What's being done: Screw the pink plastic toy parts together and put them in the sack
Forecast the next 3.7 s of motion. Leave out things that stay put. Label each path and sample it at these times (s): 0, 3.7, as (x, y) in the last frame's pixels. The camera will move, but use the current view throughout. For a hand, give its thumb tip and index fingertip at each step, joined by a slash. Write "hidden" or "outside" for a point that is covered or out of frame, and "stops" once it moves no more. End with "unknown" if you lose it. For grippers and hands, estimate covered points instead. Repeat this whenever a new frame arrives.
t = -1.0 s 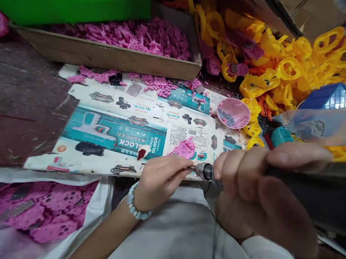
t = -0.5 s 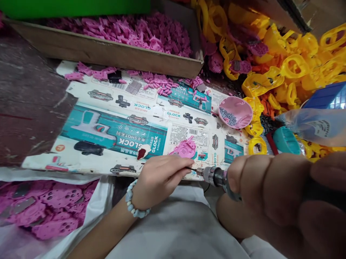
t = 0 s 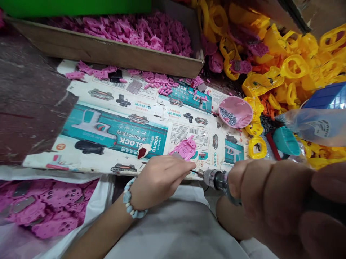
pink toy shell with gray plate: (184, 151) (284, 149)
left hand: (185, 168)/(196, 170) (239, 115)/(231, 119)

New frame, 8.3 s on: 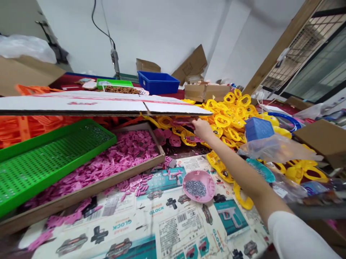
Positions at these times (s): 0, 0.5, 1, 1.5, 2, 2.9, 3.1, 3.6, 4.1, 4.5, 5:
pink toy shell with gray plate: hidden hidden (187, 129) outside outside outside outside outside outside outside outside

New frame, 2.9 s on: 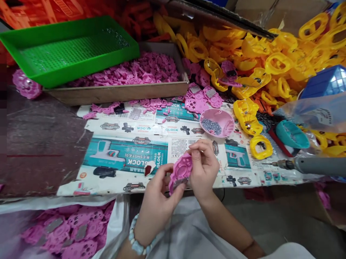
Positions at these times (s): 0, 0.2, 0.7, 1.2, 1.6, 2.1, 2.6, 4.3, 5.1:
gray electric screwdriver: (322, 165) (322, 165) (322, 165) (322, 165) (322, 165) (322, 165) (322, 165) (322, 165) (311, 208)
pink toy shell with gray plate: (181, 172) (179, 174) (179, 173) (169, 179) (157, 181) (149, 182) (160, 169) (195, 171) (199, 167)
small pink plastic clip: hidden hidden hidden hidden hidden (140, 125) (156, 166) hidden hidden
left hand: (183, 179)/(176, 166) (176, 170)/(180, 166) (180, 175)/(185, 169) (163, 175)/(169, 175) (146, 177)/(154, 178) (129, 173)/(141, 174) (150, 176)/(153, 163) (215, 125)/(215, 130) (200, 179)/(207, 179)
right hand: (195, 150)/(189, 150) (192, 158)/(186, 156) (186, 169)/(190, 175) (184, 114)/(178, 115) (135, 109)/(130, 112) (138, 128)/(126, 121) (160, 173)/(158, 171) outside/(319, 158) (331, 189)/(296, 187)

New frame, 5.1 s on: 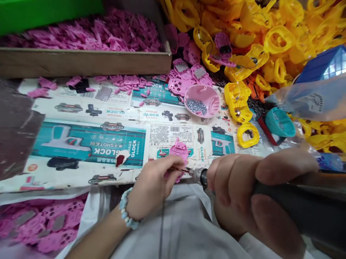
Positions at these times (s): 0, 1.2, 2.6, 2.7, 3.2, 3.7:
gray electric screwdriver: hidden hidden hidden hidden (306, 159) outside
pink toy shell with gray plate: (178, 157) (177, 157) (176, 156) (176, 156) (182, 159) (192, 164)
left hand: (178, 170)/(184, 170) (175, 170)/(182, 175) (177, 176)/(183, 174) (177, 175)/(183, 173) (188, 154)/(191, 159) (199, 105)/(198, 110)

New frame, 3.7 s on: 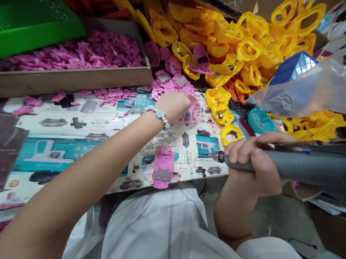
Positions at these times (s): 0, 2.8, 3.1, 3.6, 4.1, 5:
gray electric screwdriver: (289, 163) hidden (255, 160) (259, 161) (264, 162) (264, 162)
pink toy shell with gray plate: (183, 84) (183, 84) (183, 84) (183, 84) (185, 89) (82, 180)
left hand: (181, 111)/(181, 116) outside/(21, 217) (166, 114)/(175, 116) (181, 81)/(174, 79) (179, 85)/(184, 85) (87, 156)/(94, 146)

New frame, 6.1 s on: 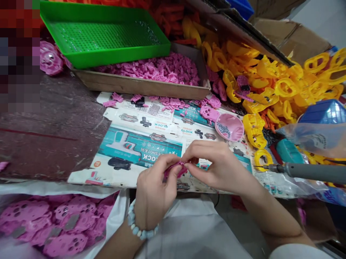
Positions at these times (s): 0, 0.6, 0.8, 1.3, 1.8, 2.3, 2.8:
pink toy shell with gray plate: (176, 170) (172, 176) (159, 184) (147, 183) (156, 174) (172, 169) (173, 166)
small pink plastic clip: (110, 104) (110, 104) (110, 104) (138, 122) (167, 145) (181, 158) (176, 161)
left hand: (177, 165)/(180, 162) (166, 169)/(169, 170) (154, 175)/(154, 178) (142, 162)/(139, 159) (152, 157)/(145, 156) (165, 160)/(160, 155) (166, 166)/(163, 161)
right hand: (188, 165)/(186, 168) (160, 122)/(156, 122) (129, 105)/(124, 108) (137, 121)/(134, 121) (169, 146)/(165, 144) (182, 162)/(183, 162) (180, 169)/(181, 168)

